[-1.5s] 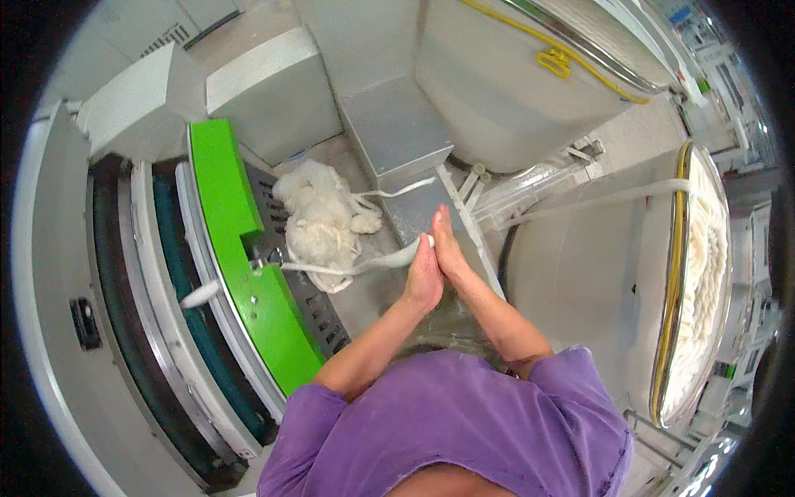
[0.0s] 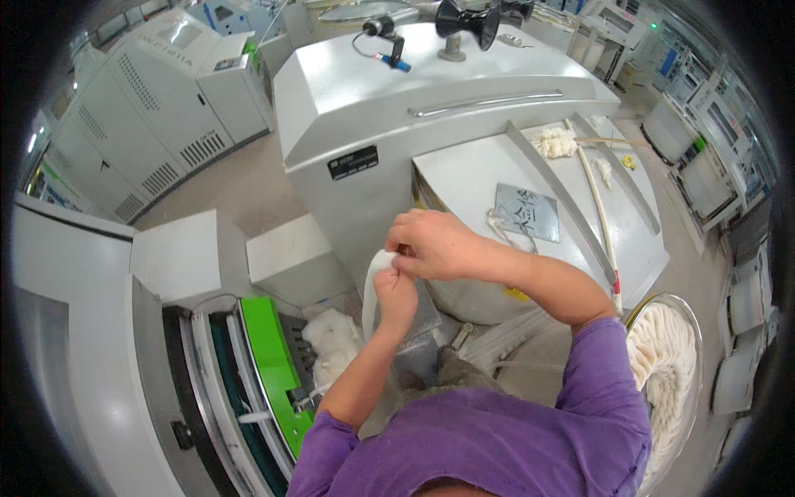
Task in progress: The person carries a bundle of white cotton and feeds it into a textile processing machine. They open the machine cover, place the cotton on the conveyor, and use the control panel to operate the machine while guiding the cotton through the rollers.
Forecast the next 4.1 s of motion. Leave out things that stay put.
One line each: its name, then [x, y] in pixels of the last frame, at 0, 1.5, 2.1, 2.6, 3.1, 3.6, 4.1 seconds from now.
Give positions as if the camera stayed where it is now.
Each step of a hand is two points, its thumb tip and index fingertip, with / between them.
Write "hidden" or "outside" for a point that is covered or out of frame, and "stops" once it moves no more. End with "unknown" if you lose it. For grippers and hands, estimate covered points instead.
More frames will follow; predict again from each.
white cotton sliver strand: [371, 286] [417, 76] [403, 62] [414, 240] stops
left hand: [409, 254]/[415, 250] [471, 209]/[451, 187] [468, 210]/[452, 186] [473, 201]/[457, 179] [482, 195]/[462, 173] [378, 465]/[379, 467] outside
right hand: [402, 263]/[401, 251] [525, 5]/[524, 7] [515, 31]/[516, 34] [517, 50]/[516, 46] [511, 69]/[504, 61] [478, 321]/[468, 312] [479, 293]/[484, 295]

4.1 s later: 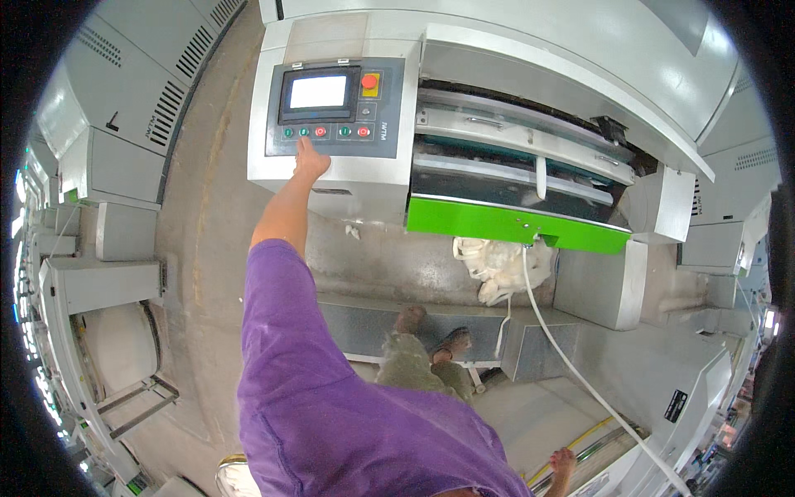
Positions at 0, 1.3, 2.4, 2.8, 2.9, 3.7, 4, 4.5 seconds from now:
light grey hinged machine cover: [584, 87] [573, 81] [570, 62] [544, 86] [545, 107] [535, 115] stops
left hand: [320, 157]/[300, 136] [565, 85]/[576, 49] [563, 84]/[573, 55] [549, 129]/[567, 111] [533, 152]/[553, 141] [514, 163]/[545, 158] [513, 163]/[544, 157] [510, 160]/[541, 151]
right hand: [563, 449]/[561, 452] [510, 410]/[510, 408] [470, 385]/[465, 383] [418, 342]/[419, 343] [415, 340]/[412, 339] [419, 333]/[418, 334] [435, 334]/[433, 334] [489, 347]/[484, 350]

